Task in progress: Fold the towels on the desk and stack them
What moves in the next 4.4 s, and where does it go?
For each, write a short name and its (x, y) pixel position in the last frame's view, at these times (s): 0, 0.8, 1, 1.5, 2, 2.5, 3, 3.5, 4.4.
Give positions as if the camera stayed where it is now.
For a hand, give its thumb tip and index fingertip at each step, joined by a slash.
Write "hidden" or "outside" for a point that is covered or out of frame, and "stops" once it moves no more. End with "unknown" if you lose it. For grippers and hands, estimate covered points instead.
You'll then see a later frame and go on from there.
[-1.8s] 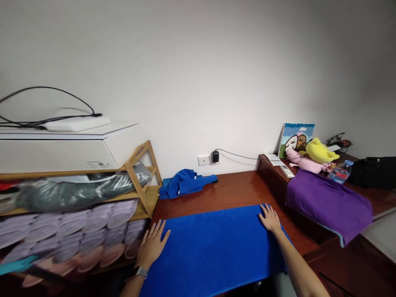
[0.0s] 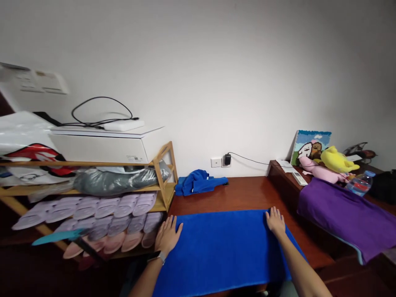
left hand: (180, 225)/(174, 217) (189, 221)/(188, 211) (188, 221)/(188, 211) (189, 218)/(187, 209) (188, 221)/(187, 212) (186, 222)/(185, 211) (195, 240)/(198, 228) (187, 247)/(188, 232) (171, 274)/(173, 254)
right hand: (266, 212)/(269, 207) (252, 211)/(255, 205) (267, 211)/(270, 206) (263, 209)/(266, 203) (195, 221)/(199, 210) (275, 214)/(278, 209) (196, 240)/(198, 226) (278, 234)/(280, 226) (213, 248)/(216, 233)

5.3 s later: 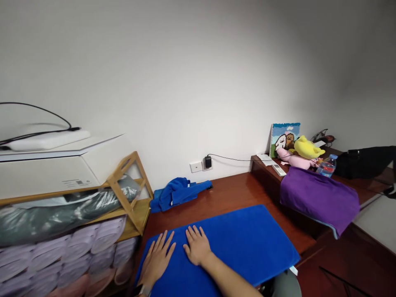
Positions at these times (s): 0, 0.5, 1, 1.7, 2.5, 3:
left hand: (173, 246)/(173, 232) (170, 248)/(165, 234) unknown
right hand: (185, 243)/(187, 228) (259, 210)/(262, 203) (254, 206)/(256, 199) (236, 212)/(236, 204) (186, 253)/(183, 239) (224, 219)/(224, 210)

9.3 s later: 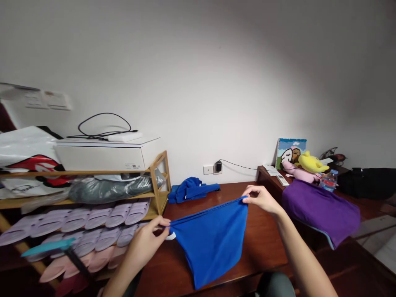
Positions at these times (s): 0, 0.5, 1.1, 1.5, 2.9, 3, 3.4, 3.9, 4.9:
blue towel with white tag: (213, 239) (220, 236) (222, 239) (219, 247) (219, 239) stops
right hand: (241, 201)/(243, 199) (260, 202)/(259, 200) (262, 200)/(259, 198) (236, 207)/(235, 210) (232, 207)/(235, 201) (231, 207)/(234, 201) (219, 210)/(220, 204) (219, 222)/(218, 214) (238, 240)/(239, 230)

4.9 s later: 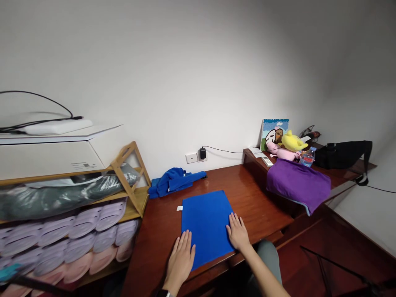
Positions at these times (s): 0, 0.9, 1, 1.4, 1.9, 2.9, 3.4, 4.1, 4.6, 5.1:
left hand: (194, 243)/(193, 229) (200, 238)/(199, 224) (203, 234)/(203, 221) (195, 239)/(192, 226) (199, 229)/(195, 218) (191, 207)/(188, 200) (192, 207)/(189, 199) (193, 209)/(191, 201) (194, 205)/(192, 197) (201, 218)/(201, 209)
right hand: (226, 224)/(227, 214) (219, 226)/(220, 215) (212, 225)/(213, 214) (224, 221)/(226, 210) (216, 218)/(218, 209) (217, 198)/(219, 191) (217, 197)/(219, 191) (218, 196)/(220, 190) (209, 199)/(210, 192) (206, 211)/(206, 204)

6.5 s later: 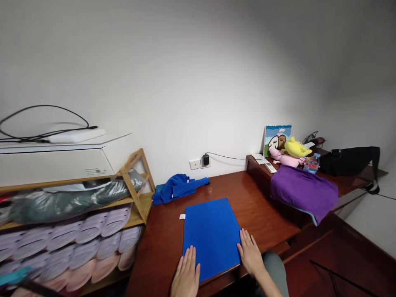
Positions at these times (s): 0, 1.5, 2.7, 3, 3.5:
left hand: (196, 265)/(194, 249) (203, 227)/(202, 215) (202, 215)/(202, 206) (195, 216)/(193, 207) (200, 245)/(198, 230)
right hand: (237, 243)/(238, 230) (215, 218)/(215, 209) (212, 210)/(212, 201) (219, 207)/(221, 200) (219, 234)/(220, 223)

